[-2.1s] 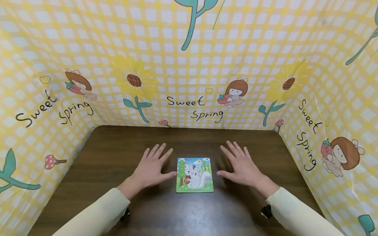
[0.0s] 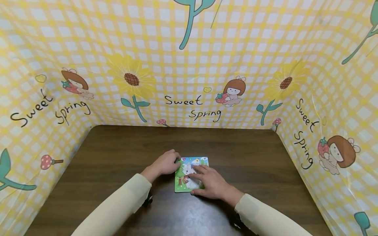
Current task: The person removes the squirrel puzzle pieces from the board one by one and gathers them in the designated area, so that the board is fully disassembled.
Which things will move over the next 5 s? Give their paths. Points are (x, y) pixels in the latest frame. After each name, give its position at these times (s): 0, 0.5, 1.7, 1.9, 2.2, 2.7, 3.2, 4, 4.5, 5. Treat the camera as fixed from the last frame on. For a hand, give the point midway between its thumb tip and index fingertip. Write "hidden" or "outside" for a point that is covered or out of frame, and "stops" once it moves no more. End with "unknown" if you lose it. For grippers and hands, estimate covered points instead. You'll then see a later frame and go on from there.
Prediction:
green treetop corner puzzle piece: (180, 163) (180, 162) (164, 156) (150, 155) (135, 158) (132, 159) stops
left hand: (175, 161) (174, 160) (156, 151) (143, 150) (129, 153) (124, 154) (124, 155) (160, 153) (180, 158) (182, 160)

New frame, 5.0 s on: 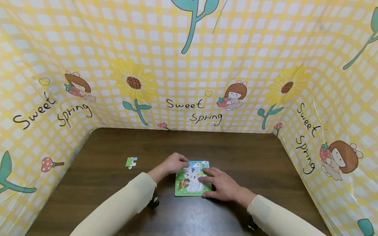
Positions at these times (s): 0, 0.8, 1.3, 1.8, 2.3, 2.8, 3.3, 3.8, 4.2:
blue sky edge puzzle piece: (193, 165) (194, 165) (193, 166) (194, 164) (175, 157) (153, 158) (151, 160) stops
left hand: (183, 163) (182, 164) (184, 163) (184, 162) (165, 153) (144, 155) stops

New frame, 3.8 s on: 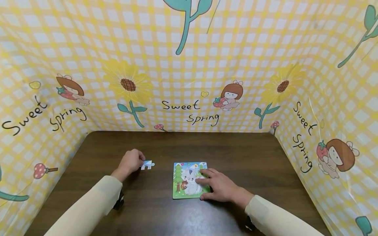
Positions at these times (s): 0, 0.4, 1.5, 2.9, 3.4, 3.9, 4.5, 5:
sky and trees corner puzzle piece: (202, 166) (202, 166) (206, 166) (206, 166) (206, 166) (194, 163) (167, 160) (166, 162)
left hand: (138, 161) (140, 159) (193, 166) (195, 164) (197, 161) (186, 159) (159, 157) (157, 159)
right hand: (192, 187) (193, 187) (200, 186) (201, 186) unknown

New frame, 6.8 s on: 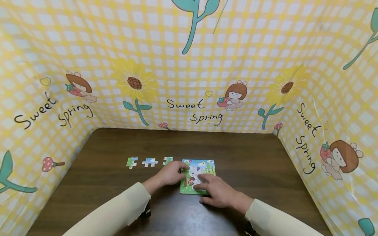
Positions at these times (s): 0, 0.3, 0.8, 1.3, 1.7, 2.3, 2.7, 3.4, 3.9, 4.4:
tree and acorn edge puzzle piece: (187, 176) (187, 175) (188, 175) (189, 175) (189, 175) (188, 175) (189, 174) (153, 178) (130, 179) (129, 180)
left hand: (182, 171) (182, 172) (182, 171) (183, 170) (182, 170) (182, 170) (182, 167) (146, 172) (124, 173) (121, 173)

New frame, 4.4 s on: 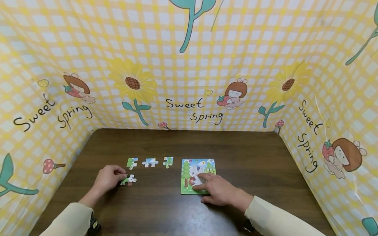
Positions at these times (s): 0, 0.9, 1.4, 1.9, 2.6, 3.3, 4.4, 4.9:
white squirrel body puzzle piece: (196, 175) (196, 175) (196, 175) (196, 175) (199, 176) (199, 175) (163, 179) (149, 183)
left hand: (121, 174) (131, 168) (172, 165) (189, 167) (192, 169) (194, 167) (159, 168) (145, 173)
right hand: (190, 192) (191, 191) (199, 187) stops

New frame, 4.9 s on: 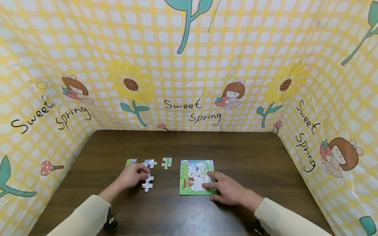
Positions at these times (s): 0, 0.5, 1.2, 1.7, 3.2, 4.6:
left hand: (144, 174) (143, 174) (143, 174) (160, 167) (197, 172) (198, 171)

